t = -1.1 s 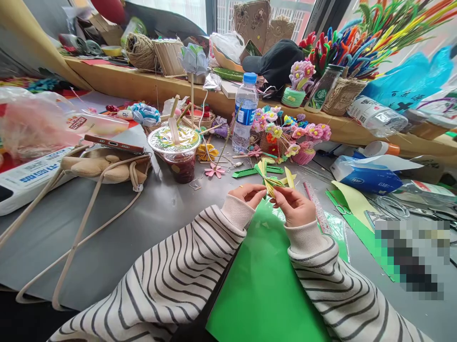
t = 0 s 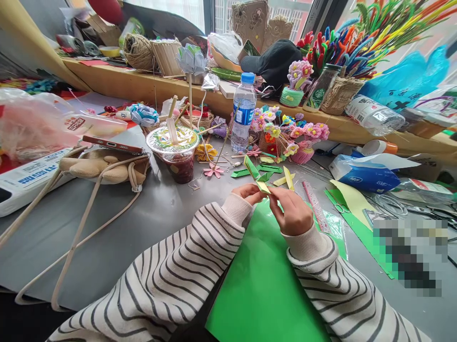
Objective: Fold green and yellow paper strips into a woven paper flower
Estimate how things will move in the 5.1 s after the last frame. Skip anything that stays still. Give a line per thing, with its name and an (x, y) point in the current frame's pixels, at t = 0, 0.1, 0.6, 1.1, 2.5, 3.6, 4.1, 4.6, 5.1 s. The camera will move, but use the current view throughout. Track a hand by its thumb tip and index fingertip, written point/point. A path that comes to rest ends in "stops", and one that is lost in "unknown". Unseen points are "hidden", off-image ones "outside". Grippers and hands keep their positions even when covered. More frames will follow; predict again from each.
green and yellow woven paper flower: (260, 181) (259, 180) (260, 182) (260, 182) (256, 180) (267, 181) (264, 183) (270, 190) (264, 192)
left hand: (269, 194)/(266, 191) (269, 193)/(266, 190) (267, 196)/(266, 192) (267, 194)/(266, 194) (263, 191)/(263, 193) (268, 186)/(256, 177) (268, 190)/(257, 186) (268, 203)/(270, 193) (261, 206)/(270, 202)
right hand: (272, 197)/(265, 187) (271, 197)/(266, 187) (272, 198)/(264, 190) (274, 196)/(269, 192) (273, 197)/(267, 191) (281, 194)/(275, 190) (281, 194)/(271, 192) (280, 202)/(271, 195) (272, 205)/(267, 203)

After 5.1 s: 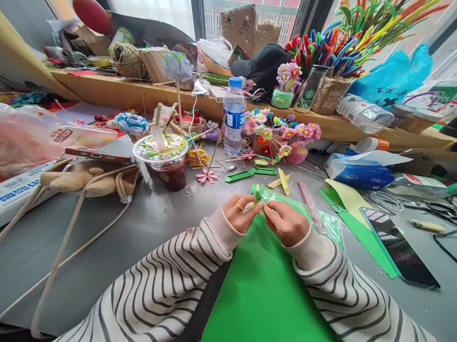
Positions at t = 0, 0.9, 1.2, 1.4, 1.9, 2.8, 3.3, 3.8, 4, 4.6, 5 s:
green and yellow woven paper flower: (257, 197) (261, 199) (262, 200) (263, 199) (262, 200) (262, 201) (263, 200) (263, 200) (263, 200) (263, 201) (267, 196)
left hand: (254, 211)/(264, 206) (256, 213)/(265, 215) (259, 215)/(266, 212) (259, 214)/(268, 212) (260, 212)/(267, 209) (260, 213)/(267, 212) (260, 210)/(265, 205) (260, 210)/(266, 208) (260, 210)/(265, 207) (261, 212)/(264, 207) (262, 190)/(262, 199)
right hand: (266, 210)/(261, 208) (273, 209)/(264, 202) (275, 211)/(265, 209) (269, 214)/(263, 208) (268, 216)/(263, 208) (265, 215)/(263, 209) (267, 211)/(264, 205) (268, 211)/(264, 207) (267, 211)/(263, 208) (269, 212)/(265, 211) (277, 207)/(273, 202)

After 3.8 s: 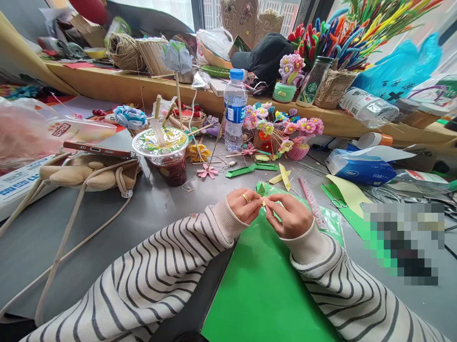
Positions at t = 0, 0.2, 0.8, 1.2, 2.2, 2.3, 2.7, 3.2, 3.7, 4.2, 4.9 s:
green and yellow woven paper flower: (264, 195) (263, 195) (264, 196) (268, 191) (259, 186) (259, 186) (264, 185) (266, 183) (267, 182) (265, 182) (262, 182)
left hand: (261, 205)/(267, 203) (261, 205)/(266, 201) (262, 207)/(265, 202) (263, 185)/(263, 194) (268, 194)/(263, 193) (268, 194)/(263, 193) (272, 205)/(268, 187) (271, 205)/(265, 184) (270, 203)/(266, 183) (271, 198)/(265, 185) (269, 199)/(260, 182)
right hand: (269, 206)/(264, 202) (268, 206)/(264, 202) (269, 207)/(266, 206) (278, 201)/(274, 197) (271, 206)/(264, 200) (271, 206)/(265, 201) (275, 202)/(271, 195) stops

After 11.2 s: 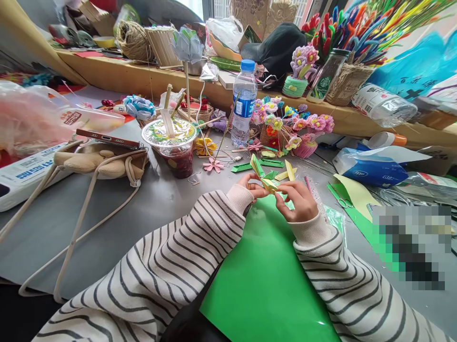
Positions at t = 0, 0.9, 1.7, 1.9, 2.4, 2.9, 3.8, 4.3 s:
green and yellow woven paper flower: (264, 180) (271, 184) (277, 180) (278, 184) (278, 190) stops
left hand: (270, 192)/(262, 181) (255, 163)/(276, 177) (278, 194)/(275, 182) (279, 198)/(273, 183) (277, 202)/(271, 188) (279, 202)/(271, 189) (277, 198)/(268, 187) (274, 198)/(272, 190)
right hand: (278, 194)/(274, 190) (292, 193)/(283, 184) (291, 184)/(290, 179) (286, 184)/(290, 184) (284, 189)/(286, 190) (284, 186)/(290, 192) (290, 187)/(295, 185) (290, 191)/(289, 183)

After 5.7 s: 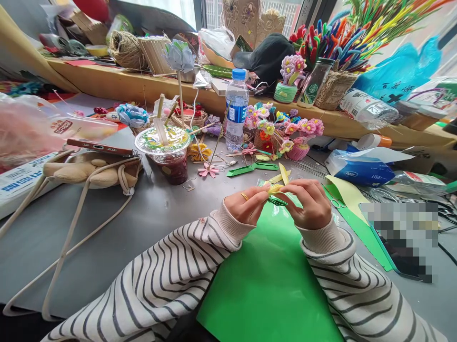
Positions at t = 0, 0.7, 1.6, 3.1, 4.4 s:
green and yellow woven paper flower: (274, 193) (275, 195) (269, 206) (264, 201) (264, 204)
left hand: (264, 203)/(274, 198) (266, 202)/(273, 197) (269, 212)/(264, 200) (261, 204)/(263, 196) (263, 205)/(262, 198)
right hand: (281, 194)/(280, 191) (281, 194)/(281, 193) (272, 209)/(281, 207) (285, 196)/(278, 196) (283, 196)/(284, 200)

